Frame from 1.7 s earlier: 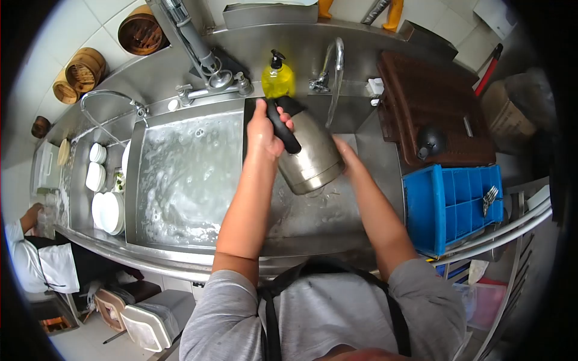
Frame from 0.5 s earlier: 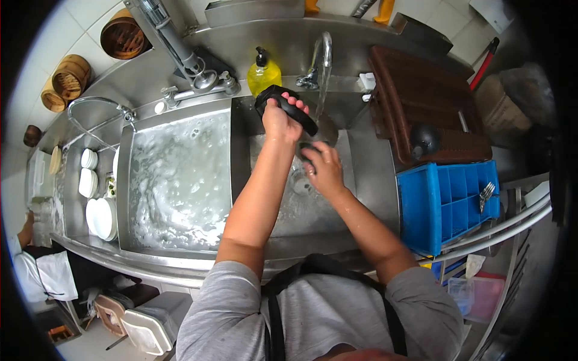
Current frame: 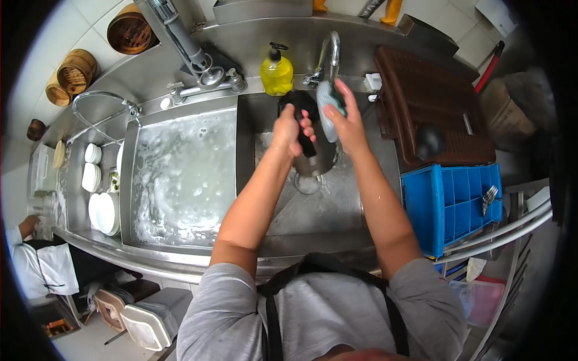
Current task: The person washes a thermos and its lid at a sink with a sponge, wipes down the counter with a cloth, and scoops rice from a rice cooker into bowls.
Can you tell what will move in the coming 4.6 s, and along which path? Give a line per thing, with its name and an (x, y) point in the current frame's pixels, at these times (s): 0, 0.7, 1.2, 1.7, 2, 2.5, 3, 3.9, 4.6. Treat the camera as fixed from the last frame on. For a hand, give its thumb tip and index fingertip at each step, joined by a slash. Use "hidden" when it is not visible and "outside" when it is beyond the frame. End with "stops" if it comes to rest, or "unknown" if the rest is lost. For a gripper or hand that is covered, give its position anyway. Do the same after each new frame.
steel thermos jug with black handle: (307, 134) (301, 147) (293, 156) (286, 150) stops
green and gray sponge: (330, 108) (317, 136) (345, 73) (296, 99) (289, 91) (296, 67) (299, 83) (294, 140) (291, 137)
curved chrome faucet: (333, 42) (333, 42) (333, 38) (307, 32) stops
left hand: (291, 104)/(303, 114) (313, 154)/(310, 148) (283, 165)/(278, 159) (274, 121)/(275, 122) (266, 39)/(260, 40) (274, 43)/(274, 45) (262, 57)/(252, 61) (289, 162)/(272, 141) (290, 160)/(275, 151)
right hand: (326, 107)/(337, 80) (313, 125)/(315, 122) (347, 83)/(349, 43) (294, 102)/(299, 80) (286, 85)/(288, 68) (306, 52)/(296, 51) (315, 71)/(291, 71) (300, 147)/(294, 142) (295, 145)/(288, 136)

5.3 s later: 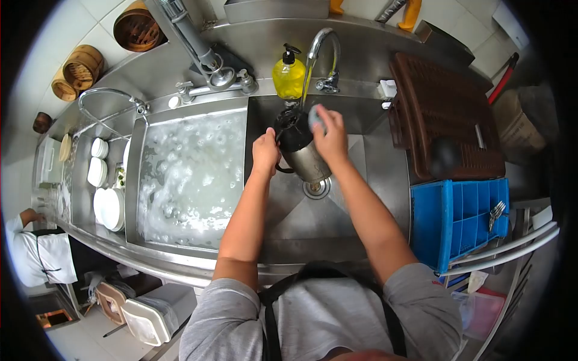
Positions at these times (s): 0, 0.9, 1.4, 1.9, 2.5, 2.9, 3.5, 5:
steel thermos jug with black handle: (302, 146) (300, 121) (265, 110) (290, 125) (310, 156) (310, 141) (295, 122) (293, 131)
green and gray sponge: (317, 119) (332, 85) (315, 133) (359, 76) (357, 80) stops
left hand: (271, 126)/(278, 142) (296, 158)/(301, 164) (289, 152)/(296, 157) (264, 162)/(276, 167) (308, 122)/(312, 132) (312, 124)/(306, 127) (286, 115)/(288, 127) (263, 145)/(261, 148)
right hand: (313, 124)/(317, 107) (327, 90)/(328, 70) (316, 145)/(310, 136) (352, 75)/(364, 79) (298, 78)/(292, 89) (294, 102)/(310, 94) (299, 114)/(298, 88) (335, 110)/(343, 92)

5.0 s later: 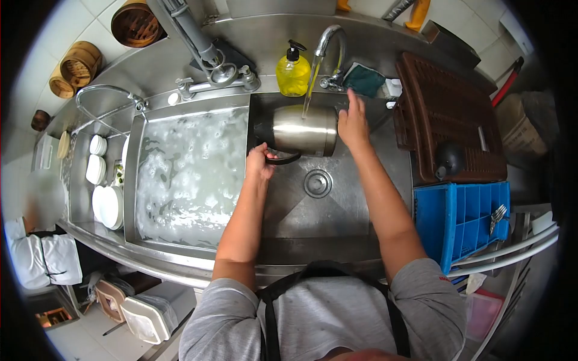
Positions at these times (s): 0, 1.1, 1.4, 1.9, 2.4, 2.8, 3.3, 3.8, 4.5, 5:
steel thermos jug with black handle: (296, 130) (297, 160) (307, 160) (301, 136) (297, 121) (310, 113) (292, 106) (293, 117) (315, 160) (310, 133)
left hand: (265, 143)/(262, 147) (301, 143)/(296, 145) (303, 130)/(303, 141) (292, 121)/(294, 134) (282, 112)/(289, 122) (238, 110)/(252, 122) (291, 145)/(302, 152) (258, 140)/(257, 146) (308, 119)/(313, 126) (303, 112)/(301, 124)
right hand: (340, 109)/(348, 91) (343, 68)/(335, 76) (309, 86)/(301, 96) (303, 92)/(309, 92) (294, 106)/(295, 91) (347, 114)/(328, 110) (315, 87)/(324, 77) (335, 114)/(331, 109) (305, 92)/(299, 101) (440, 155)/(451, 136)

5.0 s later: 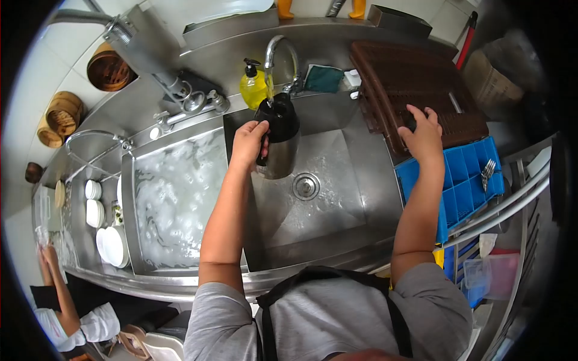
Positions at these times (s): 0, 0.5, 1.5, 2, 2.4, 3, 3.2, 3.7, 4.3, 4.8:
steel thermos jug with black handle: (277, 138) (225, 166) (202, 175) (210, 170) (220, 176) (198, 334) outside outside outside outside
black thermos lid: (411, 121) (282, 119) (297, 110) (308, 147) (316, 169) (324, 189) (273, 246) outside outside outside
left hand: (267, 121)/(267, 132) (247, 145)/(228, 142) (250, 171)/(248, 172) (262, 173)/(261, 174) (269, 199)/(266, 194) (184, 337)/(174, 327) outside outside outside outside
right hand: (405, 127)/(412, 107) (286, 107)/(277, 98) (298, 116)/(301, 87) (304, 154)/(309, 127) (314, 176)/(312, 152) (313, 174)/(308, 158) (270, 227)/(253, 210) outside outside outside

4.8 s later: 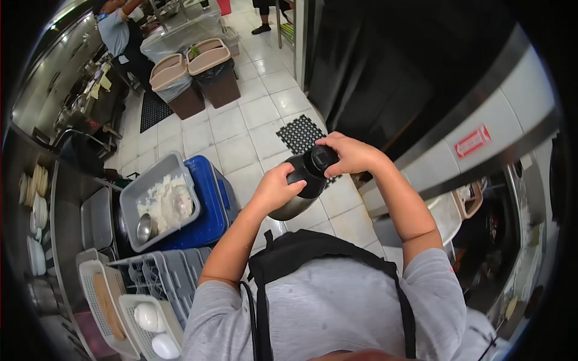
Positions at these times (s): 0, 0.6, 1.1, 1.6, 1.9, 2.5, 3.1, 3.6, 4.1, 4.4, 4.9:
steel thermos jug with black handle: (298, 188) (280, 67) (254, 32) (256, 9) outside outside outside outside outside outside outside
black thermos lid: (322, 159) (289, 58) (260, 27) (261, 5) outside outside outside outside outside outside outside
left hand: (303, 183)/(297, 176) (281, 64)/(275, 65) (253, 31)/(249, 32) (257, 7)/(254, 9) outside outside outside outside outside outside outside
right hand: (330, 175)/(320, 143) (296, 46)/(288, 43) (270, 25)/(274, 24) (262, 5)/(269, 8) outside outside outside outside outside outside outside

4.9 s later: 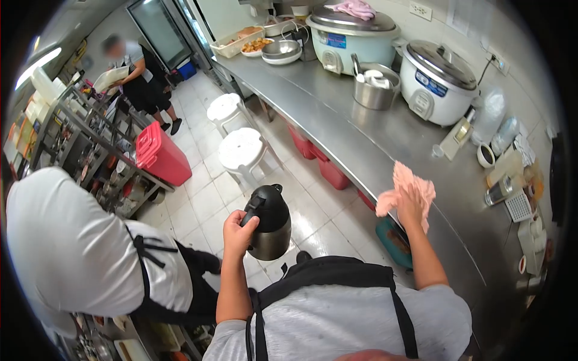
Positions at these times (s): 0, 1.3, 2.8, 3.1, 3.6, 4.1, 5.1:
steel thermos jug with black handle: (267, 223) (246, 21) (289, 22) hidden hidden hidden hidden
black thermos lid: (265, 199) (233, 12) hidden hidden hidden hidden hidden
peach-pink cloth: (408, 194) (402, 183) (402, 186) (402, 186) (402, 186) (402, 186) (470, 257)
left hand: (256, 218)/(251, 220) (228, 18)/(232, 21) (286, 24)/(286, 20) (283, 10)/(275, 9) (280, 22)/(279, 15) (328, 116)/(338, 110) (472, 275)/(481, 270)
right hand: (400, 200)/(402, 187) (386, 181)/(401, 178) (308, 127)/(330, 131) (306, 115)/(326, 125) (299, 125)/(320, 129) (288, 233)/(302, 256) (385, 335)/(389, 342)

